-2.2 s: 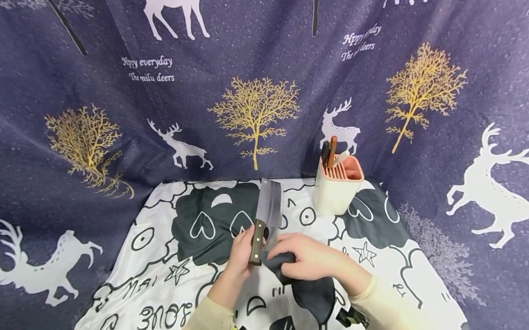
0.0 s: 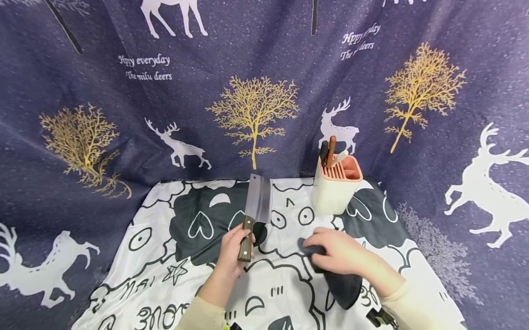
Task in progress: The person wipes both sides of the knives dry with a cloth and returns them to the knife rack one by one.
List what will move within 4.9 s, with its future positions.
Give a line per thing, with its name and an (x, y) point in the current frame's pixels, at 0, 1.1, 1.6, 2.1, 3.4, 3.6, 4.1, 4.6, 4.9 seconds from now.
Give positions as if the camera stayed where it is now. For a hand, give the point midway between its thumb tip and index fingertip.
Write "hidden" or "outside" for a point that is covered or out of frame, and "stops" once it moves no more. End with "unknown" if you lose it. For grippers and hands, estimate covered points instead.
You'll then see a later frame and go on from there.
cleaver with dark wooden handle: (255, 213) (255, 209) (257, 202) (271, 166) (338, 117) (343, 117) (348, 124) (347, 134) (346, 135)
dark gray cloth: (337, 275) (356, 255) (357, 250) (360, 244) stops
left hand: (249, 227) (247, 226) (247, 216) (261, 182) (340, 109) (341, 109) (345, 112) stops
right hand: (307, 254) (352, 234) (355, 228) (354, 194) (337, 190) (337, 189) (337, 189) (341, 187) (343, 188)

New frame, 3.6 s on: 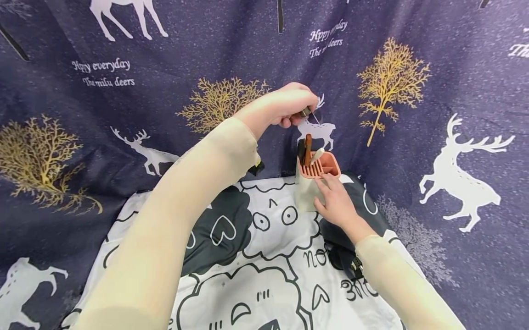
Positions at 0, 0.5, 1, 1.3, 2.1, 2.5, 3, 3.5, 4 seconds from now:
cleaver with dark wooden handle: (313, 115) (318, 123) (319, 132) (318, 134) (321, 132) (319, 132) (318, 133) (320, 141) (322, 147)
left hand: (311, 108) (315, 111) (319, 112) (318, 111) (322, 106) (320, 105) (319, 107) (323, 114) (327, 120)

